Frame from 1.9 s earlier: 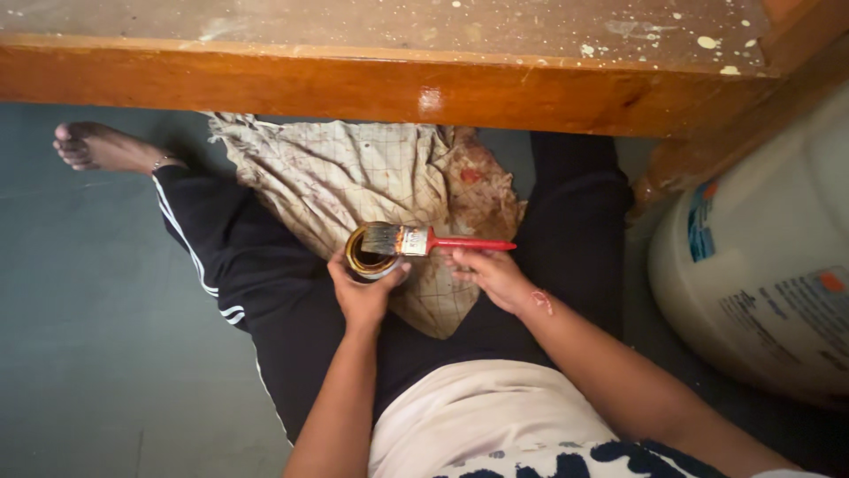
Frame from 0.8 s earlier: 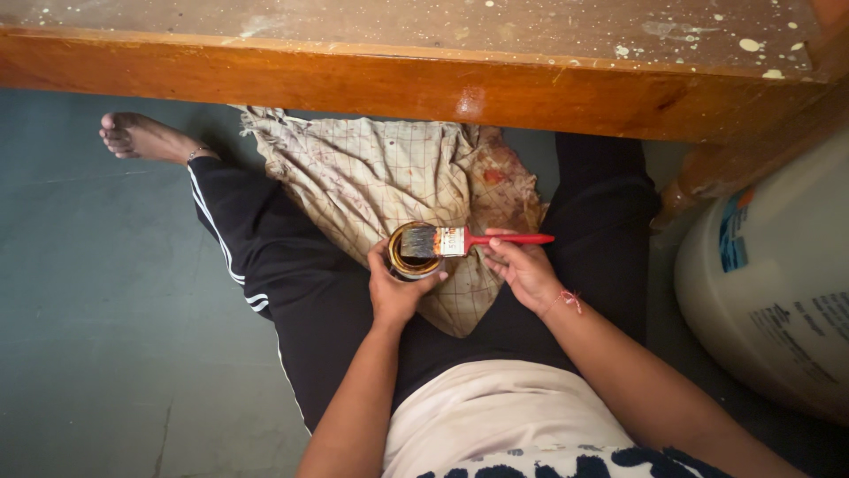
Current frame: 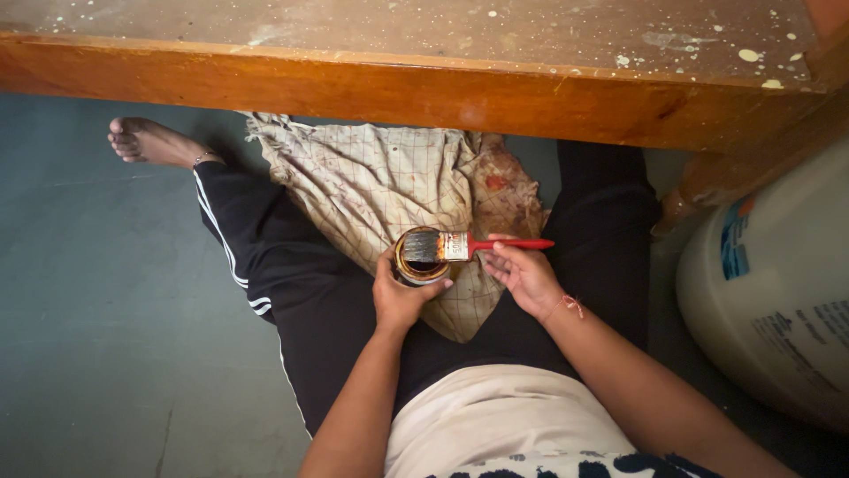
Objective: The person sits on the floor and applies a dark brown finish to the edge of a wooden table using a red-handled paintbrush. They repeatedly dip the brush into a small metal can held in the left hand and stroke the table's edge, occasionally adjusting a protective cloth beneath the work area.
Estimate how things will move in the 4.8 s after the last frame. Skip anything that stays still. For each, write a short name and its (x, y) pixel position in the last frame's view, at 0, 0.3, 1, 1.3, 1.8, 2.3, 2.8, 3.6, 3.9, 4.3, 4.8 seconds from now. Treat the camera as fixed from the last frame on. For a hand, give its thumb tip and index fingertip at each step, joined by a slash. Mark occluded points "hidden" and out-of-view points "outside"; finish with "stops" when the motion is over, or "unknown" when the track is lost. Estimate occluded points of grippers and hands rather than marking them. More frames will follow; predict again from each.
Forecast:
small metal can of brown finish: (422, 256) (420, 256) (413, 260) (416, 260) (419, 261) (428, 265) (438, 269) (409, 252) (399, 254) (406, 253) (393, 249)
red-handled paintbrush: (474, 246) (473, 244) (481, 239) (480, 246) (483, 251) (490, 259) (470, 261) (417, 241) (407, 243) (415, 243) (397, 238)
stained checked cloth: (409, 199) (409, 199) (409, 199) (409, 199) (409, 199) (409, 199) (409, 199) (409, 199) (409, 199) (415, 199) (383, 169)
left hand: (448, 282)/(398, 248) (446, 280)/(398, 245) (440, 281)/(390, 251) (441, 284)/(393, 248) (437, 282)/(394, 244) (441, 286)/(403, 246) (449, 294)/(414, 248) (433, 273)/(384, 244) (425, 274)/(372, 249) (432, 274)/(379, 244) (423, 262)/(365, 243)
right hand: (501, 246)/(490, 239) (494, 253)/(485, 237) (518, 233)/(506, 236) (513, 237)/(503, 238) (512, 243)/(506, 243) (518, 242)/(512, 242) (493, 253)/(488, 249) (508, 239)/(505, 228) (497, 229)/(500, 222) (525, 139)/(532, 131) (429, 242)/(426, 233)

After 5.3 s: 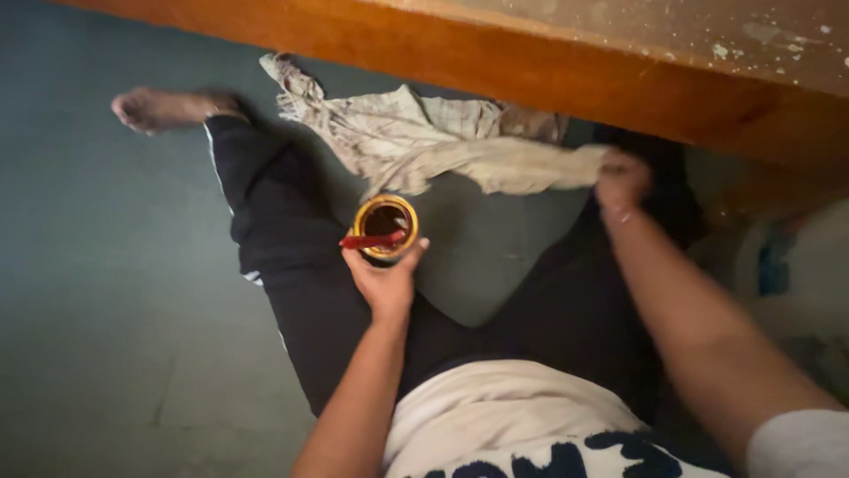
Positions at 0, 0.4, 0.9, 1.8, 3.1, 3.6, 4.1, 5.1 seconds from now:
small metal can of brown finish: (386, 227) (398, 231) (287, 184) (302, 194) (314, 189) (327, 195) (321, 194) (499, 233)
red-handled paintbrush: (378, 240) (391, 246) (271, 195) (285, 200) (308, 203) (322, 208) (315, 215) (486, 243)
stained checked cloth: (431, 143) (440, 142) (430, 143) (443, 175) (493, 230) (514, 243) (509, 214) (593, 205)
left hand: (422, 240)/(363, 224) (433, 248)/(370, 226) (327, 206)/(264, 178) (341, 218)/(282, 192) (353, 208)/(287, 185) (364, 211)/(300, 187) (363, 209)/(298, 186) (519, 265)/(477, 214)
right hand: (605, 171)/(611, 158) (475, 219)/(468, 199) (449, 195)/(429, 188) (497, 225)/(490, 218) (434, 310)/(422, 310) (466, 258)/(466, 204) (448, 197)/(441, 150) (626, 285)/(635, 269)

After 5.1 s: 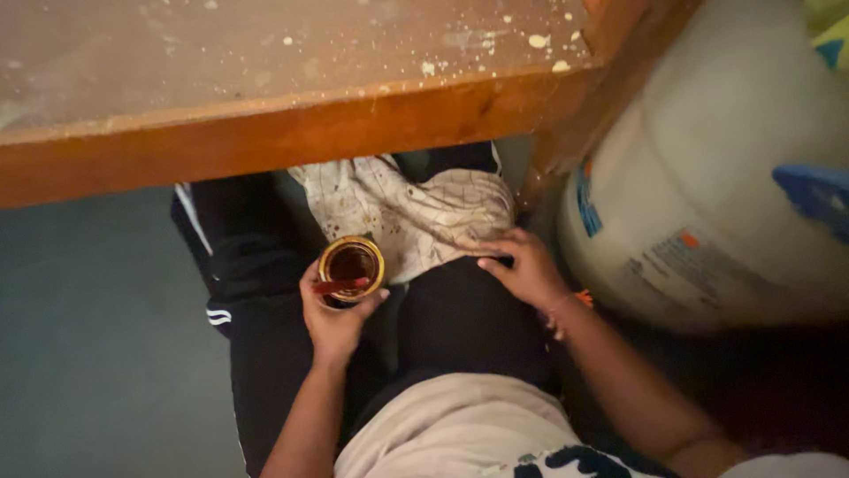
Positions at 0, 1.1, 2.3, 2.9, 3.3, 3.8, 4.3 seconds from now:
small metal can of brown finish: (352, 270) (346, 270) (349, 274) (344, 273) (350, 274) (343, 275) (378, 266)
red-handled paintbrush: (344, 284) (338, 283) (342, 289) (335, 287) (344, 287) (332, 289) (372, 283)
stained checked cloth: (414, 215) (429, 250) (418, 217) (452, 246) (439, 242) (436, 248) (436, 248)
left hand: (382, 291)/(325, 261) (379, 286)/(326, 261) (382, 296)/(326, 268) (377, 293)/(323, 265) (382, 292)/(327, 264) (377, 294)/(324, 266) (404, 292)/(350, 252)
right hand: (484, 265)/(485, 249) (473, 278)/(469, 270) (462, 284)/(487, 254) (567, 264)/(546, 265) (457, 303)/(463, 283) (441, 290)/(438, 277) (470, 282)/(469, 269)

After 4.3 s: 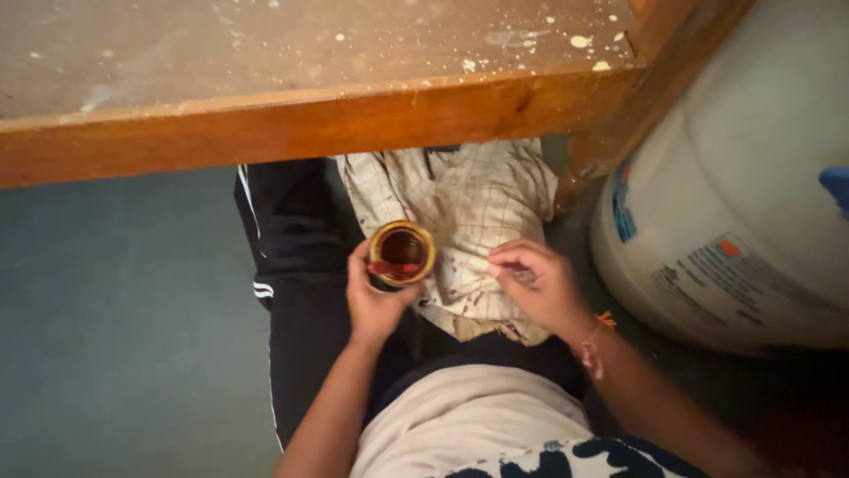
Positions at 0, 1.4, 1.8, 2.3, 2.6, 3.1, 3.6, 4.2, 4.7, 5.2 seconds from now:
small metal can of brown finish: (401, 254) (414, 275) (413, 274) (411, 272) (406, 277) (405, 276) (407, 275) (411, 248) (419, 228) (438, 223)
red-handled paintbrush: (394, 270) (443, 273) (470, 256) (429, 258) (431, 256) (428, 256) (430, 259) (437, 235) (444, 219) (458, 222)
left hand: (425, 280)/(375, 239) (427, 304)/(389, 257) (430, 304)/(387, 256) (432, 299)/(383, 257) (432, 302)/(379, 263) (432, 303)/(382, 264) (432, 300)/(384, 260) (431, 276)/(389, 234) (439, 262)/(398, 214) (450, 255)/(416, 206)
right hand: (490, 272)/(489, 259) (451, 278)/(448, 272) (491, 246)/(489, 249) (462, 247)/(455, 230) (571, 138)/(534, 122) (565, 127)/(536, 103) (548, 129)/(534, 103) (525, 198)/(505, 188) (506, 216)/(490, 204) (453, 227)/(455, 221)

